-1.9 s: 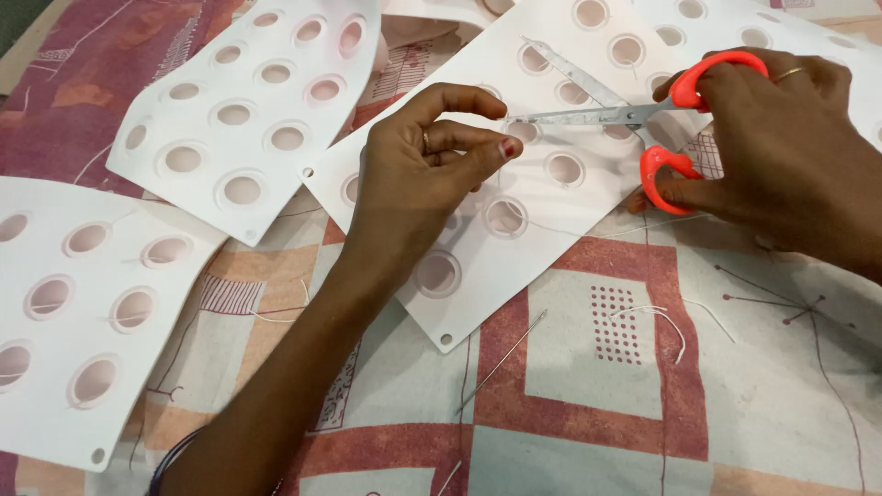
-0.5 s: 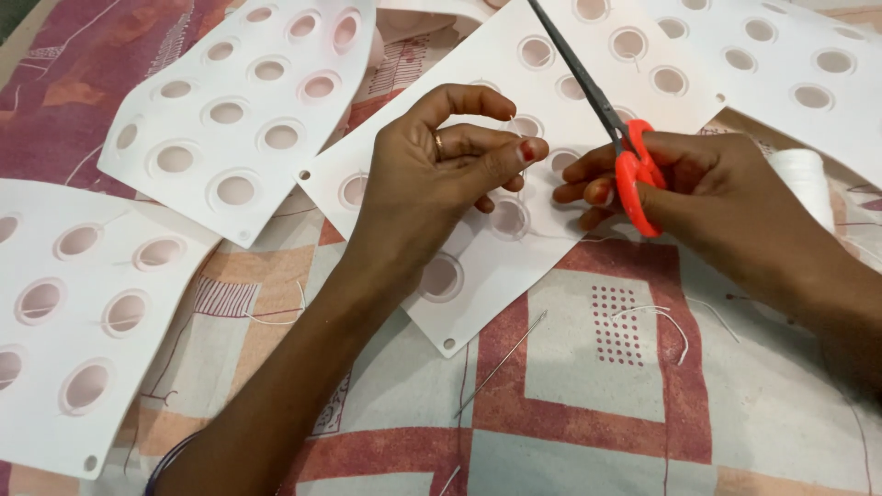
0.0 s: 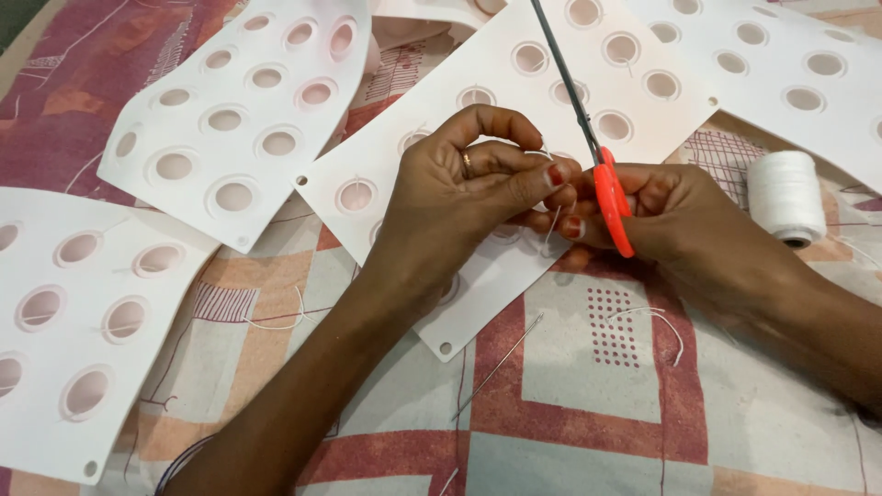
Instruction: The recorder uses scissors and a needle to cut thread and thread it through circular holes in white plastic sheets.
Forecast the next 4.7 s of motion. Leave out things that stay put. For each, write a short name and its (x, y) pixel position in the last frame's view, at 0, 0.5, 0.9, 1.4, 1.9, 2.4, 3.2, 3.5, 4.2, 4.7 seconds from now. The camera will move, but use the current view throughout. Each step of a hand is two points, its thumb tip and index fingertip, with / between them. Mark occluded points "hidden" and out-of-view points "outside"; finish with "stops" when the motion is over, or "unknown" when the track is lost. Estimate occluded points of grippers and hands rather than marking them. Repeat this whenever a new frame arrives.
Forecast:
orange-handled scissors: (595, 152) (611, 138) (634, 110) (603, 145) (608, 144) (628, 132) (622, 133) (629, 99) (637, 112) (673, 123)
long white thread from the spool: (554, 220) (537, 176) (583, 192) (569, 221) (574, 230) (585, 226) (571, 188) (569, 167) (572, 177) (577, 170)
left hand: (550, 172)/(541, 142) (454, 101)/(449, 78) (530, 164)/(510, 165) (555, 233)/(546, 211) (546, 227)/(552, 211) (578, 231)/(573, 217) (558, 200)/(565, 191) (557, 173)/(559, 158) (529, 153)/(530, 144) (523, 149)/(522, 135)
right hand: (581, 216)/(553, 200) (597, 211)/(573, 190) (611, 185)/(593, 164) (605, 211)/(576, 185) (607, 210)/(579, 178) (607, 201)/(585, 177) (586, 207)/(568, 178) (606, 169)/(582, 127) (678, 156)/(677, 117) (719, 152)/(698, 45)

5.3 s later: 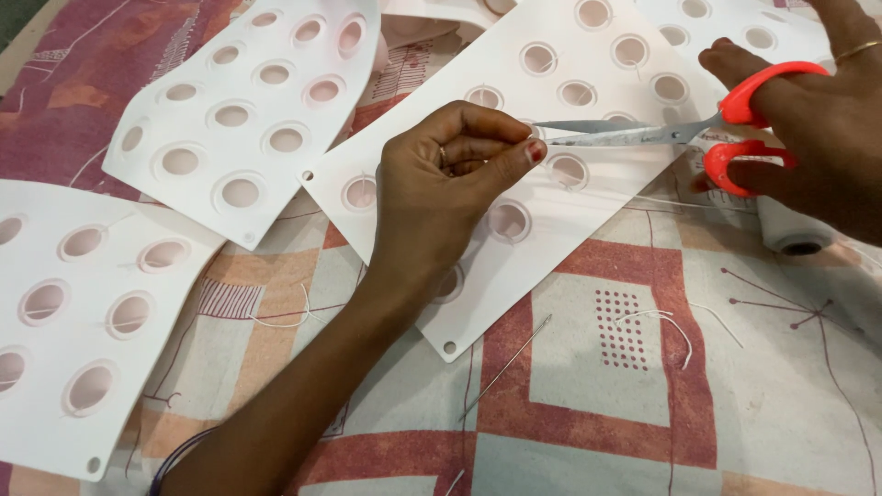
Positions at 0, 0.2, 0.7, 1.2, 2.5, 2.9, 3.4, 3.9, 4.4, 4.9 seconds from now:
orange-handled scissors: (684, 134) (676, 139) (657, 152) (661, 148) (652, 151) (647, 152) (639, 165) (651, 171) stops
long white thread from the spool: (586, 190) (584, 199) (574, 209) (578, 203) (546, 150) (526, 141) (518, 135) (545, 151) (567, 168) (573, 168)
left hand: (534, 152)/(528, 135) (535, 157)/(528, 143) (535, 159)/(477, 133) (534, 155)/(500, 139) (521, 130)/(505, 125) (519, 134)/(493, 112) (532, 132)/(519, 125) (542, 149)/(537, 129) (558, 158)/(555, 147) (566, 162)/(564, 151)
right hand: (729, 169)/(719, 66) (726, 172)/(714, 71) (680, 184)/(699, 90) (687, 183)/(730, 150) (672, 188)/(705, 156) (676, 188)/(716, 172) (663, 202)/(694, 182) (683, 204)/(715, 190) (682, 202)/(716, 170) (679, 199)/(700, 159)

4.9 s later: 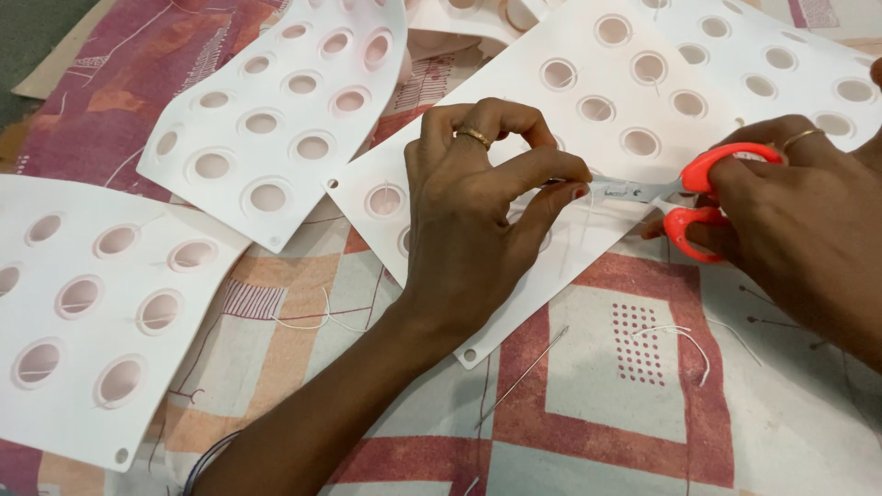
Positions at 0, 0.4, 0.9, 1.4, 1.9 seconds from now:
orange-handled scissors: (659, 194) (670, 175) (743, 220) (729, 264) (740, 309)
long white thread from the spool: (588, 196) (566, 179) (569, 210) (573, 241) (573, 241)
left hand: (582, 189)/(580, 179) (574, 165)/(561, 160) (456, 283)/(499, 239) (386, 462)/(391, 412) (675, 350)/(696, 313)
right hand: (691, 225)/(713, 187) (708, 214)/(751, 206) (797, 244)/(803, 228) (773, 283)/(777, 256) (752, 335)/(728, 291)

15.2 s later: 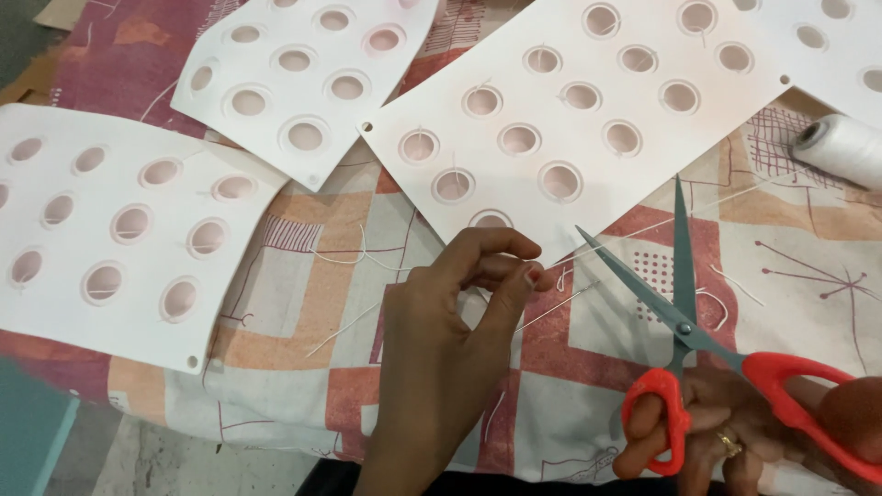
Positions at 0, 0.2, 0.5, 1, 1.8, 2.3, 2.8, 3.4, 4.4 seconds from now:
orange-handled scissors: hidden (682, 329) (696, 243) (665, 198) (657, 228) (661, 230) (654, 222) (650, 230) (647, 233)
long white thread from the spool: (606, 244) (604, 235) (595, 182) (590, 133) (608, 169) (619, 195) (607, 176) (579, 151) (573, 151)
left hand: (526, 269)/(524, 250) (521, 268)/(522, 247) (527, 219)/(537, 196) (530, 163)/(536, 140) (540, 183)/(544, 159) (541, 180)/(547, 164) (560, 221)/(555, 206) (531, 188)/(532, 178) (528, 188)/(524, 180)

